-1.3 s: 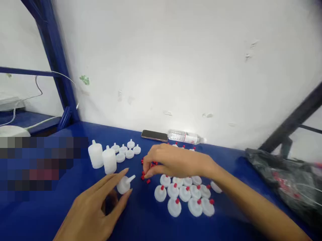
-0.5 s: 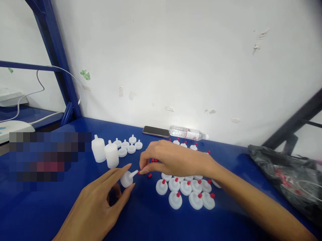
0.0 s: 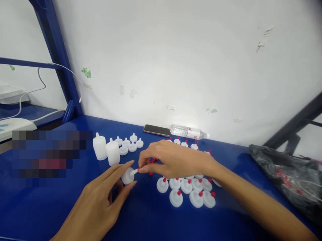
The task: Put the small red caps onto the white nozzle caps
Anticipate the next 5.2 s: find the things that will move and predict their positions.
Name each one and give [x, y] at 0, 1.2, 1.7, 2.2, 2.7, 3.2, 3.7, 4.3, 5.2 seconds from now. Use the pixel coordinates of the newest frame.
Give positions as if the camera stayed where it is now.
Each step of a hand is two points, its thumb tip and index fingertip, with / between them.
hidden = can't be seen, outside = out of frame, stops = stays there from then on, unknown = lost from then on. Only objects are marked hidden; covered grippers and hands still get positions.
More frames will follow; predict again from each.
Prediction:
white nozzle cap: [129, 175] [118, 172] [166, 151] stops
white nozzle cap: [139, 143] [139, 143] [139, 143] [139, 143] [139, 143] [139, 145] [126, 174] [128, 178] [125, 174]
small red cap: hidden hidden hidden hidden hidden hidden hidden [159, 155] [139, 162]
left hand: [135, 180]/[137, 164] [121, 179]/[124, 155] [133, 181]/[133, 158] [134, 183]/[136, 162] [134, 181]/[139, 162] [131, 178]/[133, 155] [128, 177]/[132, 158] [132, 181]/[129, 174] [133, 181]/[128, 165]
right hand: [140, 173]/[142, 175] [133, 168]/[126, 169] [167, 152]/[179, 154] [167, 154]/[178, 156] [144, 135]/[157, 141] [141, 139]/[149, 145] [153, 146]/[162, 153] [164, 154]/[162, 156] [142, 171]/[138, 165]

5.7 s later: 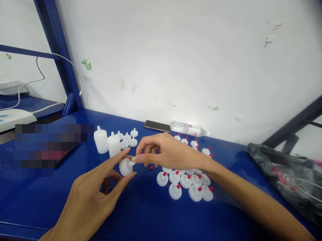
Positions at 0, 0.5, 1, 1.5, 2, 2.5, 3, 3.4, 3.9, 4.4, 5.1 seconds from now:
white nozzle cap: [126, 167] [117, 177] [118, 180] [118, 172] [121, 172] [161, 137] hidden hidden hidden hidden hidden
white nozzle cap: [133, 143] [133, 143] [133, 143] [133, 143] [133, 143] [133, 143] [133, 143] [138, 135] [129, 165] [133, 167] [128, 164]
small red cap: hidden hidden hidden hidden hidden hidden hidden hidden hidden [156, 147] [140, 143]
left hand: [134, 171]/[131, 151] [121, 184]/[119, 163] [122, 183]/[126, 166] [118, 174]/[123, 144] [124, 176]/[127, 147] [130, 171]/[134, 153] [128, 170]/[133, 156] [128, 170]/[129, 148] [132, 173]/[128, 155] [137, 175]/[135, 157] [132, 171]/[131, 150]
right hand: [131, 165]/[139, 164] [137, 167]/[134, 177] [137, 176]/[122, 170] [128, 169]/[125, 170] [131, 168]/[129, 172] [163, 134]/[166, 137] [134, 131]/[144, 135] [139, 127]/[146, 136] [135, 152]/[147, 164] [158, 145]/[159, 148] [142, 142]/[139, 146]

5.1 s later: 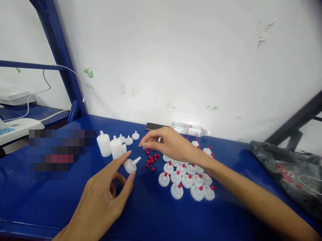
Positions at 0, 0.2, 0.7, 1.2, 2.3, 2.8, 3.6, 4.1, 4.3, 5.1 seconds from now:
white nozzle cap: [130, 165] [129, 165] [124, 163] [123, 170] [163, 150] hidden hidden hidden hidden hidden
white nozzle cap: [116, 143] [116, 143] [116, 143] [116, 143] [116, 143] [119, 154] [125, 173] [126, 169] [129, 170] [131, 172]
small red cap: [140, 145] [136, 156] hidden hidden hidden hidden hidden hidden hidden hidden
small red cap: hidden hidden hidden hidden hidden hidden hidden hidden [157, 153] [142, 167]
left hand: [134, 172]/[133, 152] [133, 172]/[133, 155] [130, 170]/[129, 150] [124, 174]/[127, 159] [134, 171]/[138, 165] [132, 171]/[135, 169] [133, 173]/[134, 160] [132, 172]/[133, 157] [134, 172]/[134, 158] [136, 175]/[137, 161]
right hand: [143, 145]/[140, 148] [134, 157]/[137, 157] [131, 153]/[141, 163] [133, 161]/[136, 172] [157, 145]/[162, 144] [106, 137]/[126, 142] [143, 150]/[155, 160] [165, 153]/[163, 156] [165, 152]/[164, 157] [144, 166]/[147, 169]

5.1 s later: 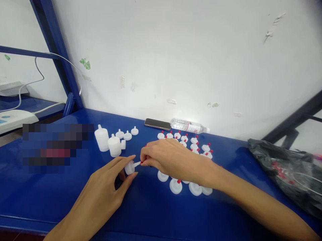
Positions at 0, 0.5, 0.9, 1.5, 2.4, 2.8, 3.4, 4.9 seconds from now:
white nozzle cap: [130, 167] [128, 166] [128, 165] [122, 164] [139, 156] [158, 159] stops
white nozzle cap: [114, 142] [114, 142] [114, 142] [114, 142] [114, 142] [114, 142] [114, 141] [125, 167]
small red cap: [141, 162] [137, 161] [137, 160] hidden hidden hidden [159, 157] [159, 157]
left hand: [135, 170]/[136, 156] [133, 170]/[137, 156] [136, 170]/[136, 155] [126, 170]/[130, 148] [128, 165]/[130, 144] [128, 165]/[130, 150] [125, 168]/[130, 168] [134, 170]/[133, 156]
right hand: [143, 162]/[146, 165] [141, 158]/[142, 164] [134, 152]/[151, 161] [129, 154]/[135, 163] [144, 148]/[155, 158] [160, 157]/[166, 157] [104, 134]/[126, 139] [157, 150]/[154, 151]

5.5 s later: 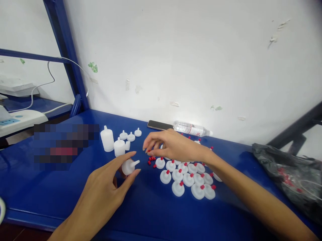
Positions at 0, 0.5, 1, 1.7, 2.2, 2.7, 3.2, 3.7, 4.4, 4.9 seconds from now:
white nozzle cap: [129, 166] [131, 168] [124, 167] [153, 176] [155, 173] stops
white nozzle cap: [119, 145] [119, 145] [119, 145] [119, 145] [119, 145] [119, 145] [119, 145] [119, 145] [115, 145] [144, 176]
small red cap: [146, 151] hidden hidden hidden [157, 168] stops
left hand: [138, 169]/[135, 154] [139, 171]/[131, 166] [134, 171]/[133, 152] [138, 172]/[141, 158] [124, 162]/[125, 149] [126, 162]/[128, 144] [127, 163]/[128, 143] [126, 162]/[127, 145] [123, 159]/[125, 141] [140, 178]/[146, 173]
right hand: [150, 154]/[145, 152] [137, 169]/[138, 163] [132, 161]/[135, 171] [145, 174]/[167, 177] unknown

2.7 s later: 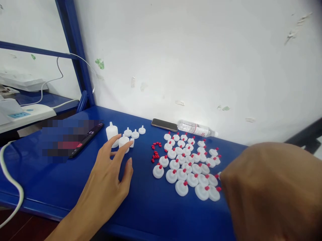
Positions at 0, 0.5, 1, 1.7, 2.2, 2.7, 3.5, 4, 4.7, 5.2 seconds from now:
white nozzle cap: [124, 141] [124, 141] [124, 141] [120, 141] [147, 174] [141, 169] [139, 166] [131, 161] [158, 144] [165, 150]
small red cap: hidden hidden hidden hidden hidden [161, 144] [144, 159] [140, 154] [163, 140] hidden
left hand: [131, 158]/[133, 141] [131, 160]/[133, 140] [130, 159]/[131, 142] [128, 155]/[130, 138] [144, 175]/[150, 170] [146, 172]/[150, 161] [149, 170]/[144, 162] [139, 166]/[138, 152] [122, 148]/[123, 134] [122, 150]/[122, 140]

